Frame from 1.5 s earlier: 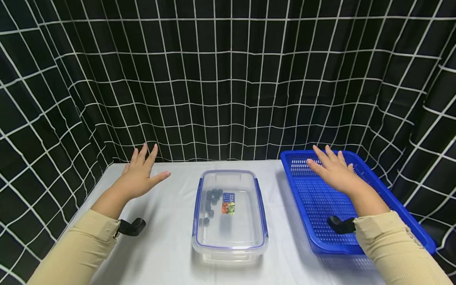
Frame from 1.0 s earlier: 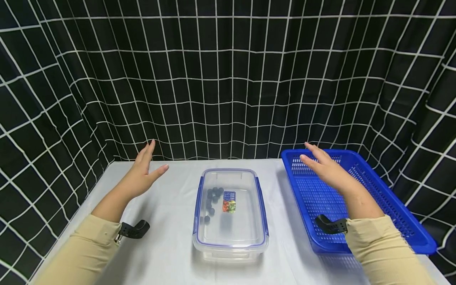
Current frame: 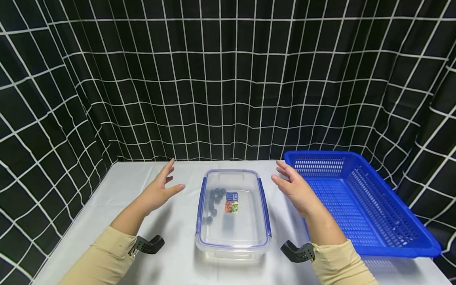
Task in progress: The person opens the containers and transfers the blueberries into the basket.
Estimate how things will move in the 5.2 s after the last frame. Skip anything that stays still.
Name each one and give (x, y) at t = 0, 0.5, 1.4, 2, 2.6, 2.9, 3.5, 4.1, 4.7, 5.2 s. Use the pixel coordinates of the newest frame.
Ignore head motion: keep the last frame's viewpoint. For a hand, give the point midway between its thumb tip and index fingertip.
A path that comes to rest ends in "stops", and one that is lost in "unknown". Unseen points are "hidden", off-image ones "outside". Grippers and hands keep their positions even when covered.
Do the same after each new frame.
left hand: (194, 169) (204, 179) (215, 196) (214, 197) (214, 196) (214, 197) (213, 197) (209, 199) (211, 198) (215, 198)
right hand: (279, 166) (273, 181) (268, 194) stops

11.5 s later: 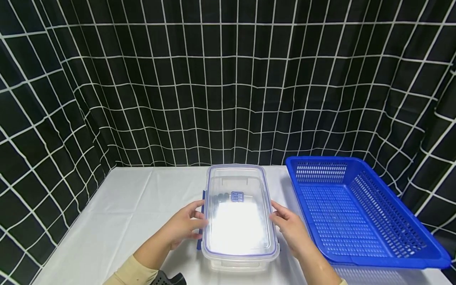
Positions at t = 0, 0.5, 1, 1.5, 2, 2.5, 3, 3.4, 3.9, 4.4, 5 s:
clear plastic lid with blue seal: (239, 209) (240, 208) (229, 198) (202, 196) (174, 200) (150, 206) (145, 215) (147, 220) (151, 220) stops
left hand: (219, 204) (220, 205) (209, 197) (185, 195) (159, 199) (137, 208) (138, 218) (139, 220) (142, 220) (140, 221) (136, 215)
right hand: (277, 201) (277, 201) (270, 195) (247, 196) (221, 197) (198, 206) (191, 216) (189, 221) (189, 222) (188, 223) (182, 214)

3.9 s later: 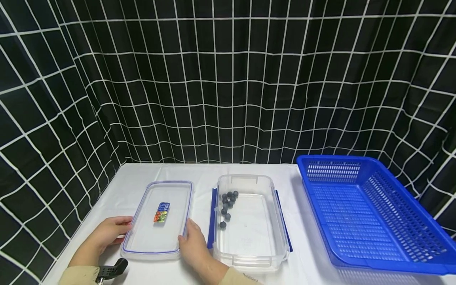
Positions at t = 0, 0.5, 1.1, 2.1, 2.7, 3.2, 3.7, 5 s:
left hand: (152, 216) (150, 217) (147, 211) (182, 179) (211, 186) (226, 205) (230, 212) (230, 222)
right hand: (198, 219) (197, 220) (192, 212) (238, 164) (276, 167) (274, 174) (275, 171) (274, 166)

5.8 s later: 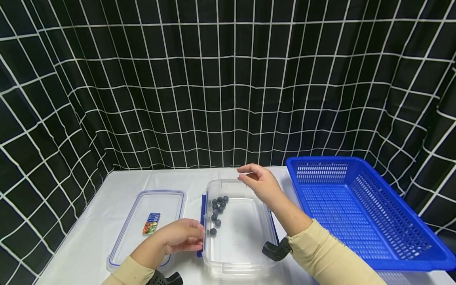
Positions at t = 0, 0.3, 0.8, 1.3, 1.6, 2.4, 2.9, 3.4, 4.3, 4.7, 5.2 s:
blueberry: (217, 223) (217, 223) (217, 223) (217, 223) (217, 223) (217, 223) (217, 225) (218, 224) (231, 189) (267, 167) (309, 173)
right hand: (247, 171) (237, 174) (230, 178) (222, 192) (223, 197) (226, 213) (229, 218) (230, 218) (241, 185) (273, 166) (309, 172)

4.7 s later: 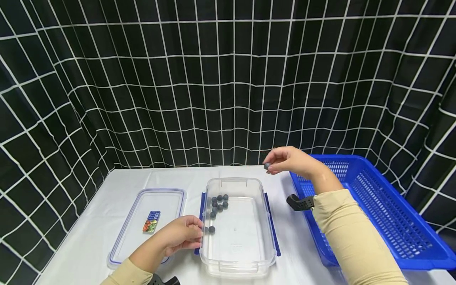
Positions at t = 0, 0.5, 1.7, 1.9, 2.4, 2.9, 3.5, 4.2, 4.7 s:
blueberry: (266, 165) (308, 171) hidden hidden hidden hidden hidden hidden hidden
right hand: (273, 165) (309, 170) (324, 175) (318, 170) (287, 165) (253, 173) (226, 190) (225, 209) (227, 218)

